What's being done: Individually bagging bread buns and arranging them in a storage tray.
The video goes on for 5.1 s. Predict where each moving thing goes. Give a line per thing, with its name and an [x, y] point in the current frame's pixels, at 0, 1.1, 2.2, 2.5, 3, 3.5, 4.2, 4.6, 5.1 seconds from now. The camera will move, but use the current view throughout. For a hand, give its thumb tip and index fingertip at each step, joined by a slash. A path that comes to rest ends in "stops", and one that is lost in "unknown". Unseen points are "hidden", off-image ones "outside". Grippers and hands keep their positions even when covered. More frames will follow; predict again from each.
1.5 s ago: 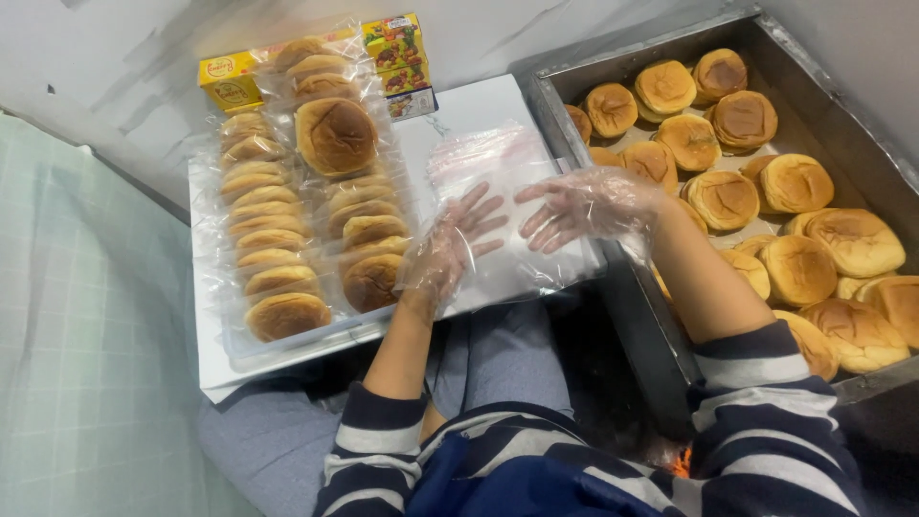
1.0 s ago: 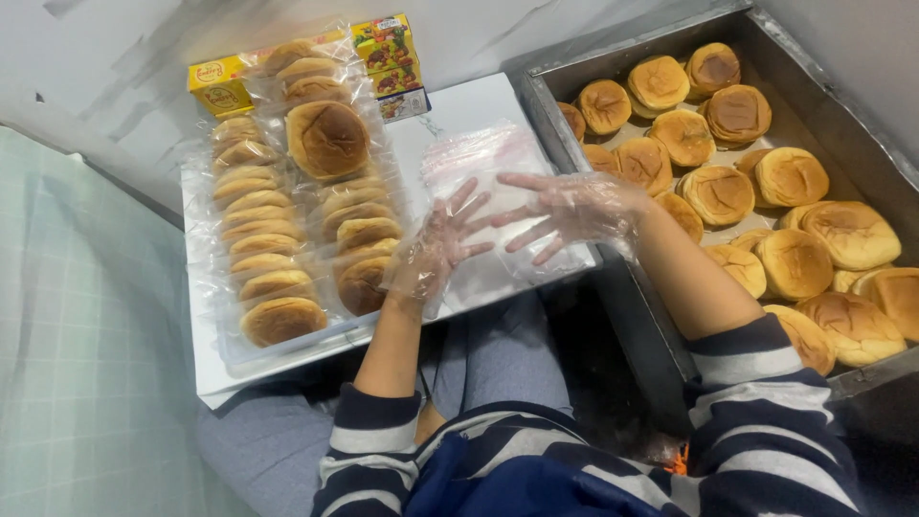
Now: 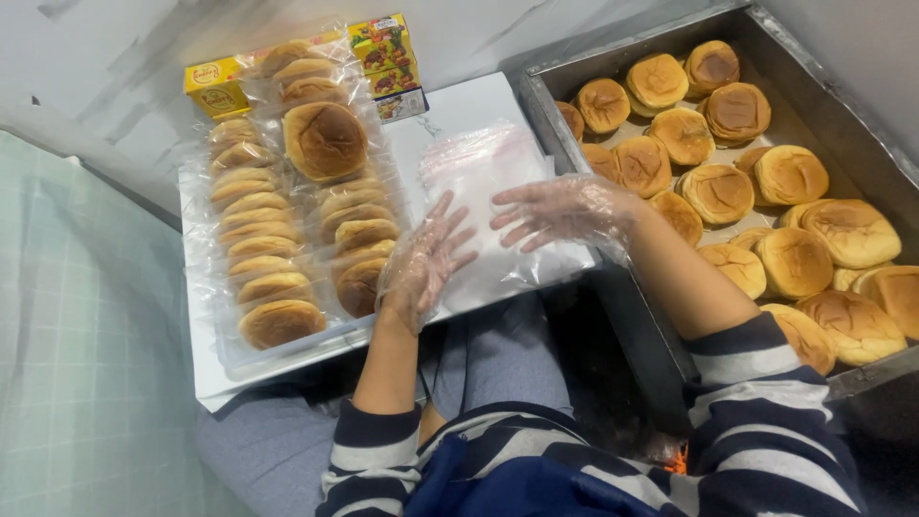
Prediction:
round golden bun: [656, 78] [656, 78] [656, 78] [656, 78] [656, 78] [656, 78] [657, 56] [657, 57] [578, 128]
clear plastic bag: [557, 220] [531, 235] [518, 238] [509, 250] [572, 176] [693, 98] [674, 86] [684, 90] [641, 141]
left hand: [440, 222]/[443, 194] [439, 218]/[443, 188] [433, 202]/[453, 178] [424, 205]/[451, 182] [389, 189]/[408, 181] [382, 186]/[399, 175] [389, 181]/[402, 173] [384, 178]/[406, 170] [388, 181]/[414, 175]
right hand: [546, 206]/[496, 190] [522, 201]/[477, 186] [530, 180]/[474, 205] [522, 185]/[469, 220] [573, 119]/[521, 137] [702, 63]/[692, 69] [647, 57]/[668, 69] [669, 52]/[678, 63] [610, 116]/[611, 101]

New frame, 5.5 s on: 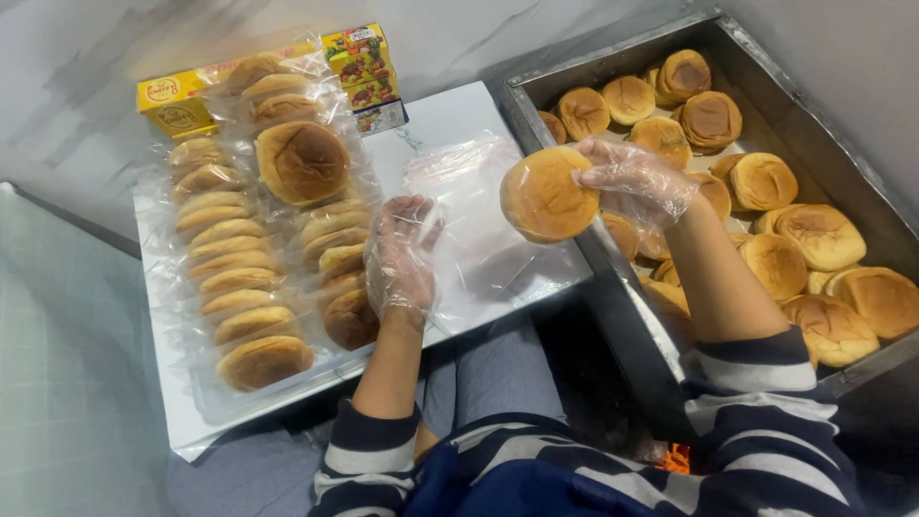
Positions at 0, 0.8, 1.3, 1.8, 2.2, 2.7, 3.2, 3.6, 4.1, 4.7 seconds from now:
round golden bun: [549, 194] [526, 205] [524, 213] [511, 225] [461, 184] [502, 202] [479, 198] [477, 200] [467, 206] [459, 220]
clear plastic bag: [610, 187] [558, 202] [556, 207] [531, 219] [475, 173] [499, 198] [480, 191] [479, 189] [470, 199] [460, 214]
left hand: [378, 209]/[401, 199] [465, 204]/[477, 191] [458, 205]/[472, 188] [453, 207]/[471, 197] [438, 200]/[428, 184] [452, 194]/[449, 174] [425, 169]/[427, 169] [422, 172]/[423, 173] [411, 180]/[405, 185] [396, 197]/[387, 210]
right hand: [583, 175]/[576, 154] [561, 186]/[549, 164] [561, 197]/[555, 176] [548, 197]/[536, 190] [558, 205]/[537, 192] [553, 162]/[563, 163] [548, 159]/[556, 160] [546, 162]/[557, 160] [532, 167]/[528, 156] [521, 180]/[519, 179]

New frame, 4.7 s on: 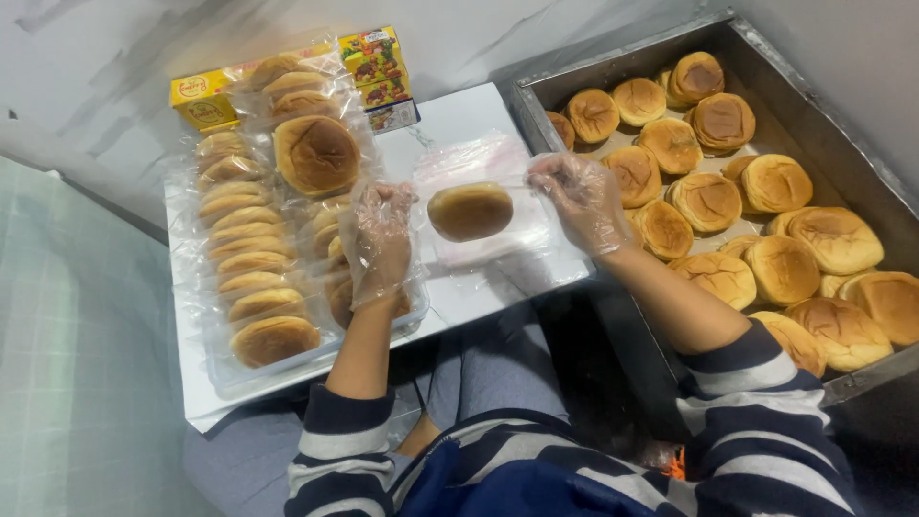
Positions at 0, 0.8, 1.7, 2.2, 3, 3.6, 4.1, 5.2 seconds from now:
round golden bun: [470, 211] [295, 150] [317, 165] [316, 166] [328, 172] stops
clear plastic bag: [471, 205] [293, 139] [315, 157] [314, 158] [328, 168] stops
left hand: [410, 188]/[401, 201] [211, 123]/[210, 145] [256, 164]/[263, 161] [266, 160]/[268, 166] [417, 215]/[397, 186] [508, 257]/[497, 234] stops
right hand: [532, 175]/[530, 174] [344, 98]/[342, 102] [354, 130]/[365, 126] [358, 140]/[359, 144] [525, 148]/[519, 153] [517, 195]/[517, 195] [513, 196]/[518, 192] [507, 169]/[511, 170]

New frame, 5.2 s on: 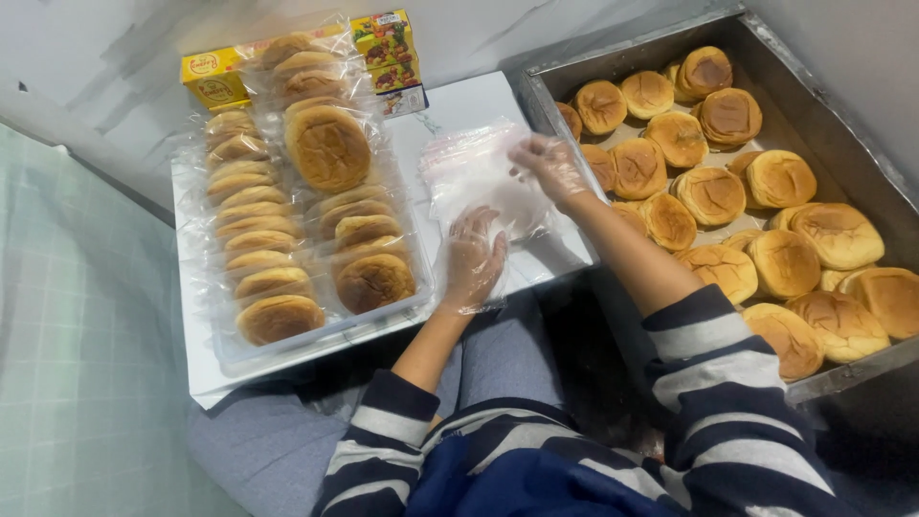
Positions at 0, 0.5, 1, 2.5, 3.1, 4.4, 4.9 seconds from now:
clear plastic bag: [500, 184] [532, 142] [576, 169] [554, 218] [546, 251] [642, 183] [887, 230]
left hand: [504, 233]/[499, 215] [464, 188]/[472, 170] [481, 180]/[496, 164] [464, 171]/[506, 156] [468, 181]/[494, 155] [441, 173]/[457, 171] [445, 176]/[458, 171]
right hand: [510, 151]/[514, 152] [554, 127]/[568, 128] [568, 164]/[576, 158] [575, 174]/[516, 180] [573, 188]/[512, 206] [657, 125]/[588, 136] [852, 234]/[883, 232]

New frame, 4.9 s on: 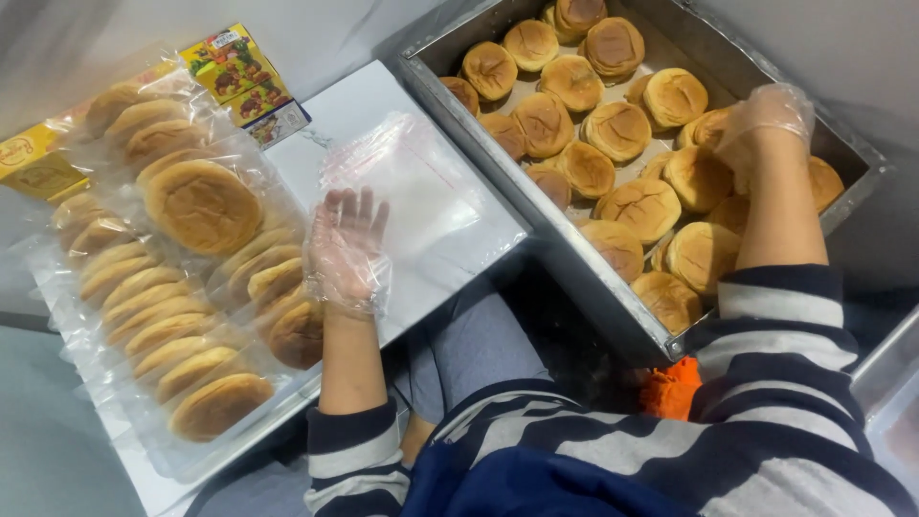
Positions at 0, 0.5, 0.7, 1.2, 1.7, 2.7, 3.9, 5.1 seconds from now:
large oval golden bun: [725, 131] [725, 139] [729, 135] [737, 115] [638, 77] [436, 205] [394, 204] [412, 221]
clear plastic bag: [761, 129] [763, 147] [764, 145] [765, 128] [692, 104] [490, 192] [418, 193] [422, 205]
left hand: [322, 206]/[332, 198] [322, 212]/[334, 205] [321, 208]/[333, 204] [326, 206]/[338, 199] [330, 209]/[342, 204] [328, 193]/[351, 174] [369, 200]/[370, 196] [371, 210]/[374, 206]
right hand: [734, 141]/[760, 131] [751, 128]/[777, 148] [739, 130]/[772, 146] [733, 104]/[754, 101] [680, 66]/[673, 65] [481, 172]/[468, 163] [465, 185]/[446, 192] [455, 179]/[450, 174]

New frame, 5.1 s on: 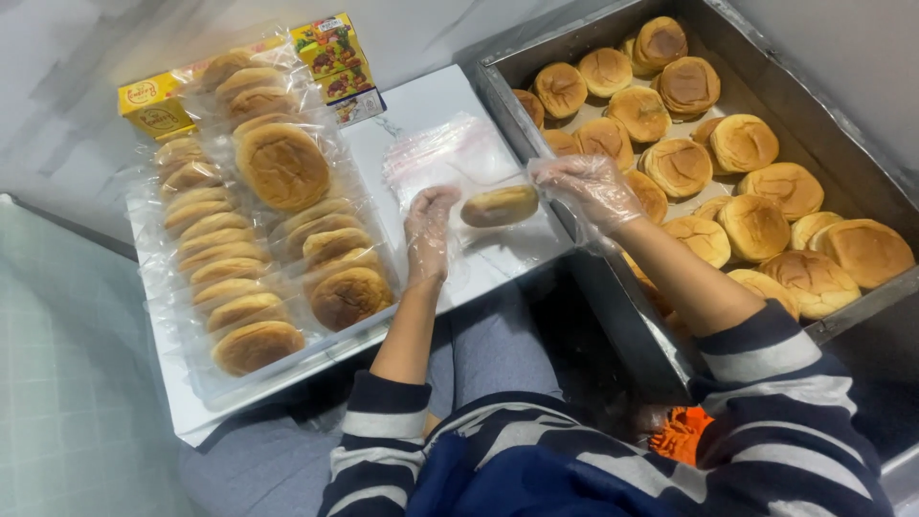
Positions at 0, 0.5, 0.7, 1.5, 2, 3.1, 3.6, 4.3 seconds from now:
large oval golden bun: [500, 205] [500, 210] [498, 209] [499, 204] [504, 199] [537, 224] [514, 222] [509, 236]
clear plastic bag: [500, 198] [500, 200] [498, 198] [497, 189] [501, 195] [535, 220] [515, 219] [510, 229]
left hand: [450, 195]/[452, 192] [451, 187]/[449, 187] [448, 185]/[446, 186] [440, 186]/[439, 185] [439, 189]/[438, 206] [463, 213]/[494, 197] [443, 208]/[465, 188] [440, 219]/[463, 197]
right hand: [538, 178]/[533, 173] [545, 179]/[554, 152] [542, 179]/[559, 159] [554, 175]/[552, 158] [558, 168]/[556, 165] [578, 157]/[577, 158] [561, 157]/[559, 174] [552, 172]/[554, 180]

